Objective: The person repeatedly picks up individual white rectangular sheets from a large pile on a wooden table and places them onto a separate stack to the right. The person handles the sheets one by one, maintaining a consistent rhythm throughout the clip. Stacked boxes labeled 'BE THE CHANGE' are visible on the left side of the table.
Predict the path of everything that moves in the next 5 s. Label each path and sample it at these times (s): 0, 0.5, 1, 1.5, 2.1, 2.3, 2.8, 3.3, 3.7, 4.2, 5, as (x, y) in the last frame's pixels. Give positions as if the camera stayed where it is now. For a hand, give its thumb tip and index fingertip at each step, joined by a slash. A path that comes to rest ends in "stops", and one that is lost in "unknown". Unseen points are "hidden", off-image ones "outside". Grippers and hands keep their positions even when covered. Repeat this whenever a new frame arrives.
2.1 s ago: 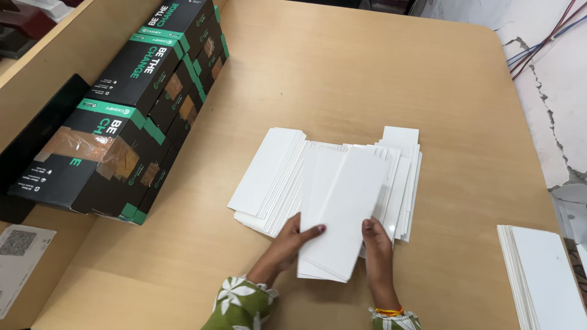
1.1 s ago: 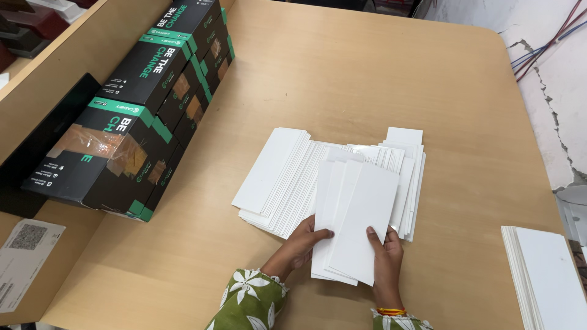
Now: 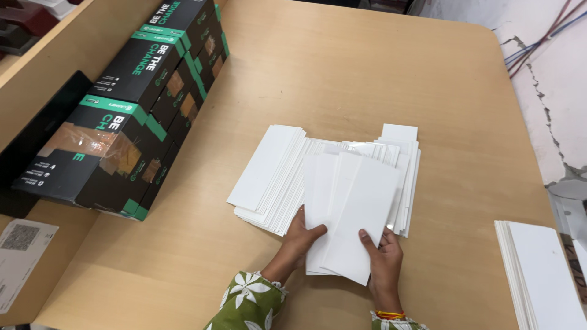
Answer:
bunch of white sheets: (358, 218) (360, 223) (355, 226) (350, 226) (369, 206) (369, 203) (358, 211) (360, 198) (362, 190) (354, 194) (323, 212)
left hand: (325, 228)/(317, 204) (294, 212)/(277, 186) (322, 228)/(294, 190) (326, 237)/(316, 207) (343, 227)/(343, 212) (336, 221)/(330, 198) (335, 218)/(332, 196) (333, 215)/(334, 196) (331, 211)/(331, 194) (328, 209)/(341, 195) (327, 203)/(344, 193)
right hand: (362, 232)/(371, 224) (363, 238)/(371, 229) (358, 236)/(368, 225) (354, 239)/(364, 227) (374, 233)/(400, 216) (368, 222)/(382, 207) (366, 222)/(367, 204) (365, 215)/(358, 212) (365, 216)/(358, 221) (364, 218)/(355, 216) (337, 252)/(346, 226)

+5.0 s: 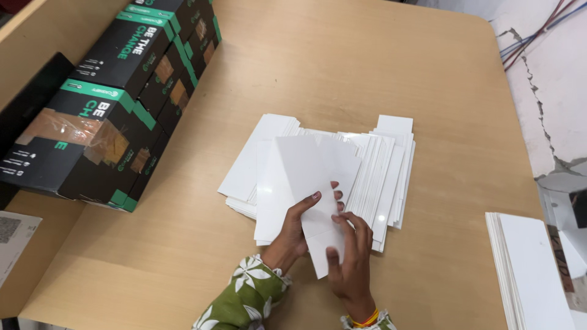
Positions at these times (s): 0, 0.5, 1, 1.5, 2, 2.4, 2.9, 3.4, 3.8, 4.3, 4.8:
bunch of white sheets: (315, 204) (325, 196) (458, 217) (541, 281) (536, 274) (537, 284) stops
bunch of white sheets: (275, 191) (275, 191) (275, 191) (275, 191) (275, 191) (275, 191) (293, 190) (332, 199) (333, 202) (339, 212) (342, 204)
left hand: (319, 194)/(336, 184) (348, 235)/(344, 188) (341, 215)/(330, 179) (337, 219)/(332, 189) (338, 219)/(332, 189) (338, 220)/(333, 191) (313, 221)/(283, 190) (334, 235)/(317, 198) (332, 235)/(320, 196) (337, 245)/(329, 208) (323, 209)/(323, 196)
right hand: (329, 244)/(338, 217) (318, 246)/(343, 205) (443, 260)/(482, 243) (518, 299)/(562, 305) (512, 297)/(559, 300) (400, 240)/(411, 228) (333, 234)/(349, 217) (340, 233)/(350, 219) (335, 235)/(349, 219) (342, 238)/(358, 224) (357, 242)/(374, 224)

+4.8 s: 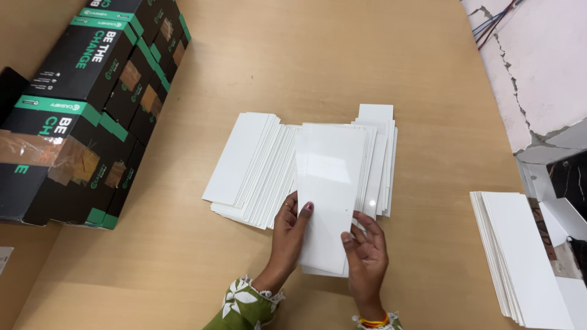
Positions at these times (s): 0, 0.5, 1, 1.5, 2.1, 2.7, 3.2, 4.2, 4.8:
bunch of white sheets: (328, 198) (333, 196) (342, 204) (345, 194) (317, 199) (310, 203) (302, 198) (333, 201) (323, 184)
left hand: (309, 206)/(309, 191) (303, 216)/(307, 198) (307, 210)/(316, 202) (305, 204)/(315, 200) (291, 206)/(329, 192) (295, 194)/(331, 194) (311, 213)/(316, 183) (334, 249)/(330, 181) (330, 237)/(334, 179)
right hand: (346, 235)/(362, 215) (342, 224)/(343, 210) (344, 221)/(347, 206) (342, 216)/(342, 203) (337, 224)/(327, 212) (312, 252)/(321, 220) (318, 240)/(327, 210) (322, 244)/(334, 204) (315, 241)/(332, 196)

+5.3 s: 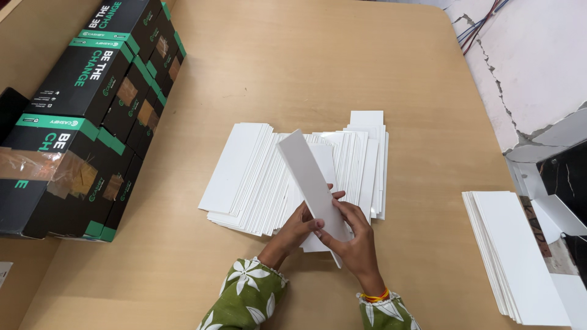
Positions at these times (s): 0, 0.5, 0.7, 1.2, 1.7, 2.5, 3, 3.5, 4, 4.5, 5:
bunch of white sheets: (314, 194) (432, 193) (518, 216) (543, 234) (531, 228) (538, 235) (538, 235) (538, 235) (524, 240) (526, 253) (526, 253)
left hand: (322, 223)/(331, 186) (313, 199)/(332, 191) (311, 197)/(331, 191) (312, 194)/(332, 191) (312, 194)/(331, 191) (314, 197)/(331, 194) (312, 195)/(330, 192) (313, 194)/(331, 191) (312, 193)/(330, 192) (335, 202)/(344, 200) (468, 172)/(479, 174)
right hand: (318, 231)/(334, 201) (423, 245)/(455, 228) (494, 273)/(534, 269) (513, 280)/(549, 281) (504, 272)/(541, 268) (464, 198)/(526, 199) (469, 196)/(519, 203) (486, 244)/(585, 242) (494, 304)/(561, 306) (560, 301)/outside outside/(586, 325)

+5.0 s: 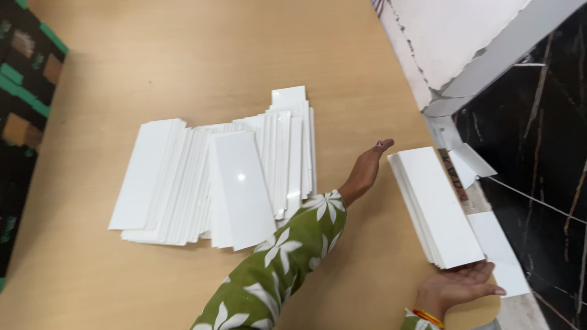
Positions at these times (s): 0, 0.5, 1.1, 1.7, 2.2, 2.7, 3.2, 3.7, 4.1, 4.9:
left hand: (379, 143)/(391, 142) (396, 140)/(408, 148) (404, 180)/(393, 161) (441, 234)/(414, 207) (423, 239)/(399, 214) (290, 217)/(282, 186) (240, 204)/(222, 180) (239, 201)/(222, 178) (247, 204)/(221, 178) (252, 206)/(221, 179)
right hand: (503, 294)/(490, 260) (496, 278)/(490, 254) (513, 276)/(490, 236) (517, 237)/(462, 226) (536, 274)/(509, 241) (334, 223)/(333, 213) (236, 198)/(242, 176) (236, 197)/(250, 172) (233, 198)/(259, 168) (235, 200)/(258, 171)

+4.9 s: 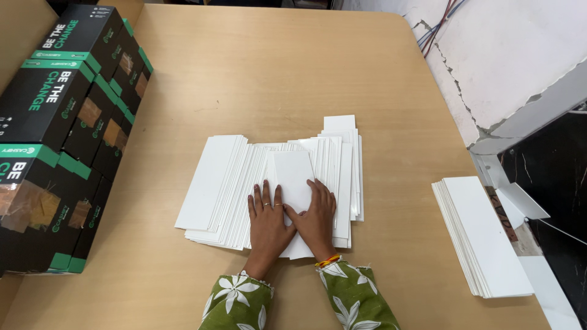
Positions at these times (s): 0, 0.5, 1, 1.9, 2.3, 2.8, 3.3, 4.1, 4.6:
thin bunch of white sheets: (297, 203) (297, 204) (301, 199) (292, 193) (293, 191) (290, 192) (291, 189) (291, 191) (280, 193)
small bunch of white sheets: hidden (346, 190) (346, 190) (346, 190) (342, 186) (332, 161) (275, 177) (313, 190) (299, 194)
left hand: (301, 213)/(275, 187) (301, 212)/(271, 186) (298, 199)/(274, 171) (282, 194)/(281, 182) (282, 193)/(281, 181) (279, 192)/(279, 181) (276, 193)/(278, 179) (294, 199)/(280, 179) (282, 198)/(281, 181)
right hand: (286, 206)/(310, 182) (303, 203)/(321, 177) (315, 196)/(324, 182) (346, 191)/(367, 183) (329, 200)/(336, 194) (332, 203)/(334, 185) (288, 221)/(289, 198) (320, 208)/(324, 198) (376, 185)/(400, 171)

